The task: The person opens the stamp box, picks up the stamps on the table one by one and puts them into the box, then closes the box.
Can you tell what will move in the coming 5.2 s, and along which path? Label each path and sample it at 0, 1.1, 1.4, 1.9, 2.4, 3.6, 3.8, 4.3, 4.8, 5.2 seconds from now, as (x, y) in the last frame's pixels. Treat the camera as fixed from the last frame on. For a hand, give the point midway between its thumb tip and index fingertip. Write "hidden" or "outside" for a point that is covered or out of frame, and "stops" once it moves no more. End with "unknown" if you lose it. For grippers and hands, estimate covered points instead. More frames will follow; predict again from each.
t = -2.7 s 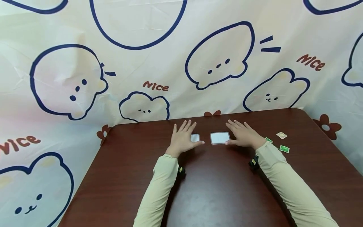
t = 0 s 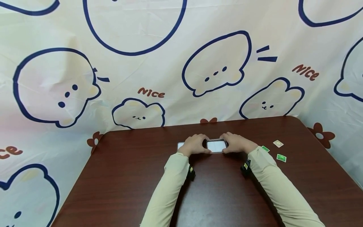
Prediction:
clear plastic box lid: (217, 146) (222, 162) (225, 170) (226, 177) (226, 179) stops
left hand: (207, 146) (207, 146) (208, 146) (208, 146) (208, 146) (178, 148) stops
right hand: (218, 145) (223, 162) (226, 169) (227, 176) (227, 177) (201, 152) (197, 150) (190, 149) stops

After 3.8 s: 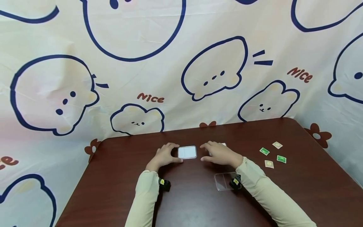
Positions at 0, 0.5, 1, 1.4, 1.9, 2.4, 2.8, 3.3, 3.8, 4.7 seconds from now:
clear plastic box lid: (187, 152) (187, 152) (187, 153) (187, 153) (187, 153) (193, 155) (193, 165) (189, 180) (189, 184) (191, 185)
right hand: (198, 153) (190, 152) (190, 152) (190, 153) (191, 154) (197, 155) (198, 165) (195, 178) (194, 183) (199, 172)

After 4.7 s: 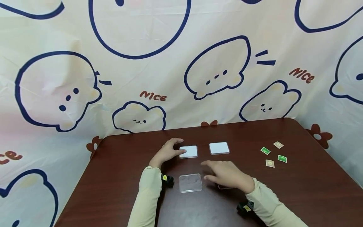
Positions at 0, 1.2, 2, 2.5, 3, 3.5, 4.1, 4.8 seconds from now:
beige stamp: (270, 163) (270, 163) (270, 163) (268, 160) (252, 152) (230, 147) (216, 147) (215, 146)
left hand: (181, 146) (208, 146) stops
right hand: (200, 170) (263, 160) (265, 163) (263, 161) (248, 153) (226, 147) (213, 147) (211, 147)

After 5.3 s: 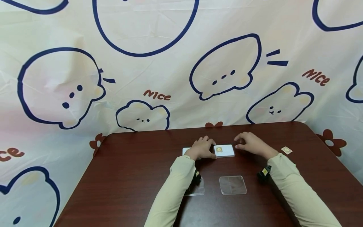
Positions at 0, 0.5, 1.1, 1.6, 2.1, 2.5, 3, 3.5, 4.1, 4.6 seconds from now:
beige stamp: (286, 150) (287, 150) (287, 150) (287, 150) (287, 150) (287, 150) (287, 150) (286, 150) (277, 147) (257, 145)
right hand: (232, 144) (263, 143) (281, 150) (281, 151) (282, 151) (284, 151) (283, 151) (282, 151) (272, 148) (252, 145)

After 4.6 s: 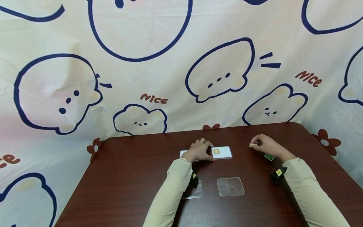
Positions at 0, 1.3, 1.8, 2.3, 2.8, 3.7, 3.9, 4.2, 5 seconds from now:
beige stamp: (253, 146) (226, 150) stops
left hand: (211, 153) (211, 153) (211, 153) (210, 152) (195, 147) (181, 155) stops
right hand: (248, 146) (222, 150) (221, 151) (222, 149) (233, 145) (250, 148) (254, 150) (261, 154) (265, 157)

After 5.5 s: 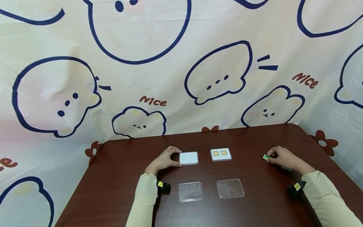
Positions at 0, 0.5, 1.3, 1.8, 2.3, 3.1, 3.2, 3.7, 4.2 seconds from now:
green stamp: (267, 157) (266, 157) (265, 157) (262, 157) (264, 159) (256, 155) (252, 153) (230, 149) (210, 154)
right hand: (263, 159) (264, 157) (262, 158) (260, 158) (262, 161) (253, 156) (249, 155) (227, 150) (207, 153)

